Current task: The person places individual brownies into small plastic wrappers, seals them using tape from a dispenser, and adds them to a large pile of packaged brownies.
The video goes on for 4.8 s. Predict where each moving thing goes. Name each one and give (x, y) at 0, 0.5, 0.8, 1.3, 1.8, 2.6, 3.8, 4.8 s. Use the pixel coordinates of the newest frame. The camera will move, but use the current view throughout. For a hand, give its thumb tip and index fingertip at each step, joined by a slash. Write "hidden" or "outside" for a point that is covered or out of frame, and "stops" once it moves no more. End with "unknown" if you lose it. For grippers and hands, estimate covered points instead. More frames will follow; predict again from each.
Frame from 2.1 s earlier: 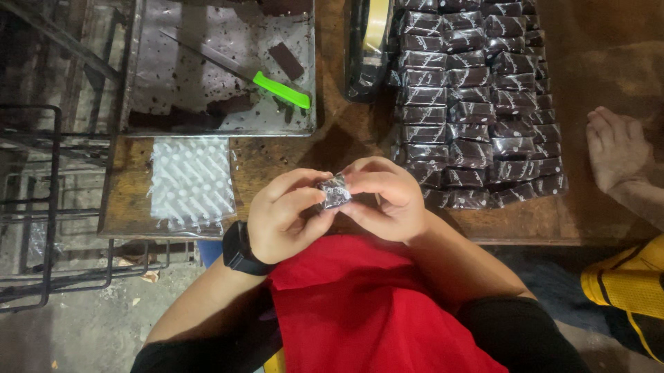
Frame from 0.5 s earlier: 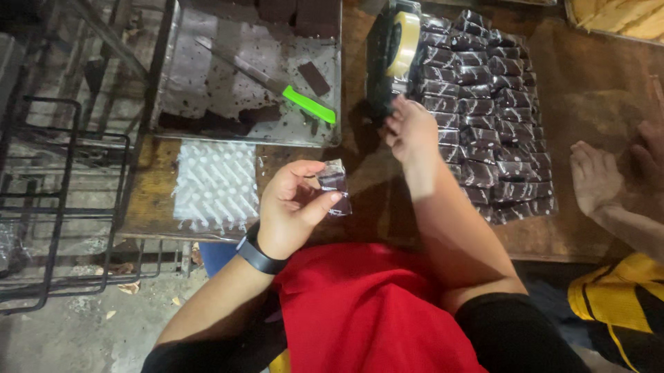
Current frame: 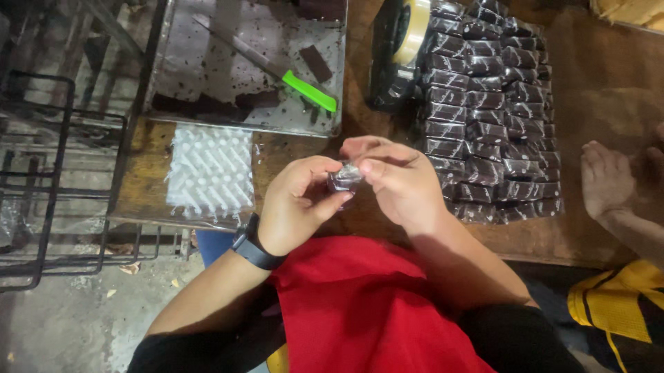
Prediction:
brownie in printed plastic wrapper: (343, 178) (348, 188) (353, 195) (373, 221) (410, 210) (529, 101) (479, 75) (479, 75)
clear printed plastic wrapper: hidden hidden hidden hidden hidden (203, 174) (348, 169) (338, 194)
left hand: (346, 195)/(336, 165) (353, 201)/(348, 171) (353, 207)/(347, 188) (354, 228)/(351, 211) (391, 221)/(399, 189) (230, 210)/(221, 193) (354, 208)/(360, 176) (258, 27)/outside
right hand: (367, 167)/(365, 159) (358, 186)/(360, 172) (359, 193)/(367, 162) (370, 190)/(369, 162) (398, 195)/(409, 166) (521, 123)/(538, 100) (363, 225)/(357, 212) (351, 232)/(348, 219)

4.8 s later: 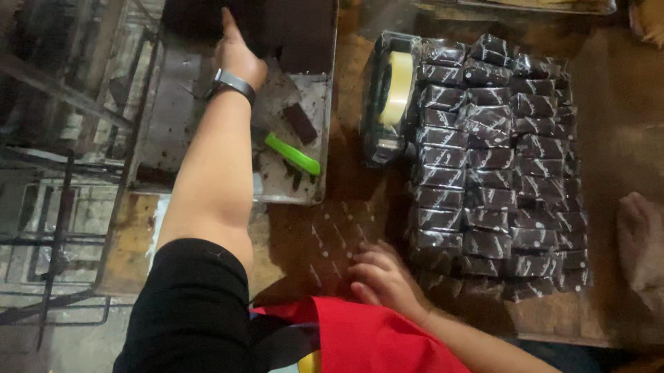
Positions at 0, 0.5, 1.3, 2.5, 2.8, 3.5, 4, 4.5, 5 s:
dark rectangular brownie: hidden hidden (353, 226) (336, 233) (337, 241) (351, 254) (349, 248) (348, 257) (342, 262)
right hand: (355, 287)/(354, 271) (364, 278)/(362, 267) (368, 253)/(377, 228) (350, 231)/(355, 227) (350, 236)/(354, 231) (360, 234)/(353, 223) (361, 226)/(363, 223) (353, 234)/(355, 227) (349, 241)/(350, 238)

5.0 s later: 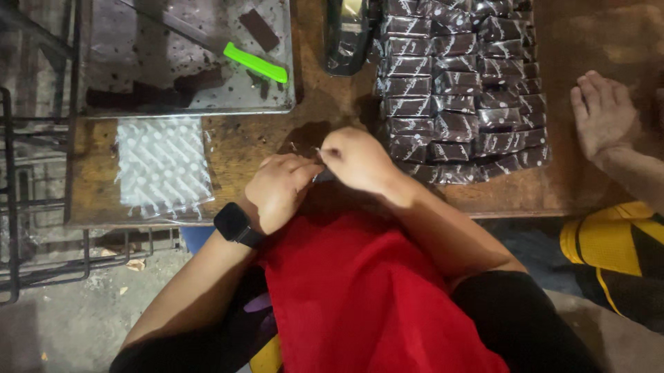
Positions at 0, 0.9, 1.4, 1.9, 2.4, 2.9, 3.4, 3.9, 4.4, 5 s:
dark rectangular brownie: (321, 173) (317, 175) (321, 175) (313, 123) (348, 143) (347, 166) (334, 165) (312, 154) (285, 137) (305, 162)
clear printed plastic wrapper: (317, 168) (317, 175) (321, 175) (313, 123) (348, 143) (347, 166) (334, 165) (312, 154) (285, 137) (305, 162)
small piece of clear tape: hidden hidden hidden hidden hidden hidden hidden hidden (371, 33) (318, 124)
left hand: (305, 185)/(321, 167) (310, 171)/(307, 150) (300, 196)/(315, 175) (323, 145)/(305, 118) (354, 176)/(336, 133) (343, 193)/(351, 184) (332, 187)/(334, 164) (317, 168)/(311, 150) (295, 152)/(278, 129) (312, 167)/(303, 137)
right hand: (325, 155)/(326, 153) (341, 178)/(330, 171) (344, 188)/(333, 175) (337, 150)/(346, 150) (365, 171)/(375, 151) (355, 187)/(358, 172) (353, 172)/(342, 166) (376, 9)/(373, 15) (367, 38)/(362, 45) (327, 139)/(323, 129)

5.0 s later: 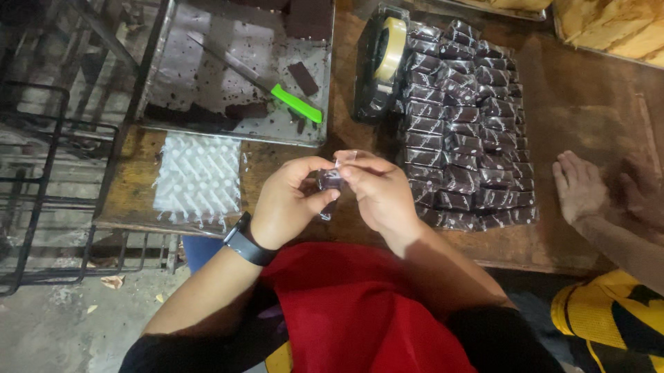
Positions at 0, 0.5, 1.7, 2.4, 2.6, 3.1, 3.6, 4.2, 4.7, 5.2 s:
dark rectangular brownie: (329, 190) (333, 191) (321, 171) (342, 183) (341, 184) (338, 188) (338, 199) (329, 193) (316, 186) (330, 198)
clear printed plastic wrapper: (329, 190) (333, 191) (321, 171) (342, 183) (341, 184) (338, 188) (338, 199) (329, 193) (316, 186) (330, 198)
small piece of clear tape: hidden hidden hidden hidden hidden hidden hidden hidden (353, 122) (335, 179)
left hand: (335, 195)/(331, 168) (340, 202)/(342, 177) (326, 186)/(306, 140) (343, 206)/(338, 181) (342, 210)/(343, 186) (342, 216)/(351, 205) (337, 212)/(346, 187) (334, 210)/(333, 190) (322, 193)/(313, 166) (336, 206)/(334, 178)
right hand: (350, 173)/(348, 164) (350, 184)/(356, 172) (330, 197)/(347, 160) (350, 206)/(382, 152) (347, 210)/(369, 178) (352, 198)/(357, 192) (365, 192)/(353, 194) (392, 74)/(388, 74) (360, 126)/(353, 128) (346, 180)/(344, 175)

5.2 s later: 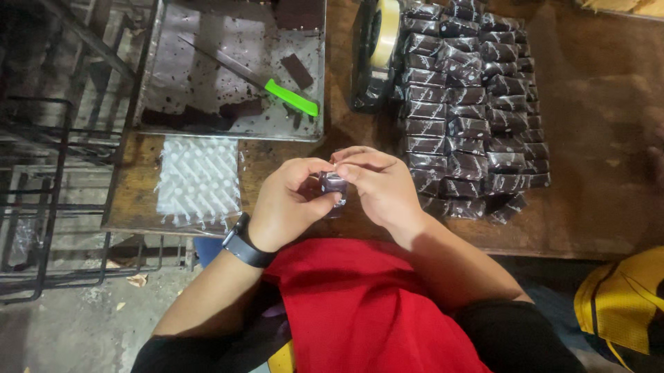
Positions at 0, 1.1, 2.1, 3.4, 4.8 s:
dark rectangular brownie: (333, 189) (336, 191) (346, 179) (464, 102) (464, 102)
clear printed plastic wrapper: (333, 189) (336, 191) (346, 179) (464, 102) (464, 102)
clear printed plastic wrapper: hidden hidden hidden (211, 182) (209, 196)
left hand: (336, 197)/(333, 168) (342, 199)/(341, 174) (348, 207)/(337, 172) (300, 181)/(299, 165) (191, 194)/(191, 195)
right hand: (346, 169)/(343, 165) (345, 186)/(346, 174) (341, 192)/(346, 159) (533, 175)/(543, 153) (596, 282)/(591, 256)

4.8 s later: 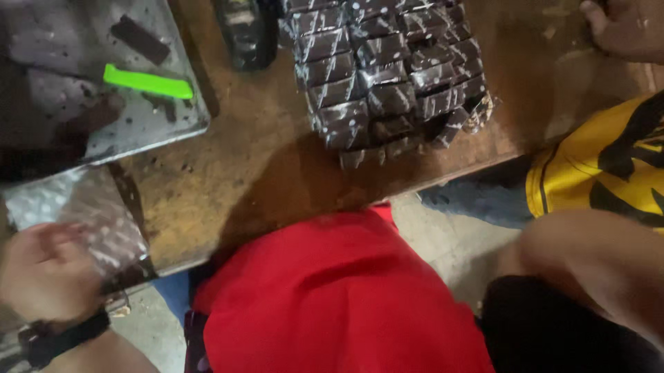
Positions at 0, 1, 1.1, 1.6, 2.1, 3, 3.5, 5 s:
clear printed plastic wrapper: (91, 223) (245, 171) (237, 173) (243, 173) (242, 174) (246, 189) (250, 193) (240, 189)
dark rectangular brownie: hidden hidden hidden hidden (101, 13) (234, 156) (240, 159) (251, 162)
left hand: (65, 229)/(69, 228) (224, 181)/(206, 138) (172, 130)/(150, 96) outside (111, 42)/(74, 11) (226, 169)/(214, 148) (234, 177)/(229, 152) (233, 228)/(240, 210)
right hand: (565, 240)/(558, 209) (283, 216)/(271, 201) (282, 215)/(270, 199) (279, 213)/(268, 197) (279, 207)/(266, 192) (287, 217)/(282, 202) (288, 218)/(276, 197) (261, 174)/(242, 138)

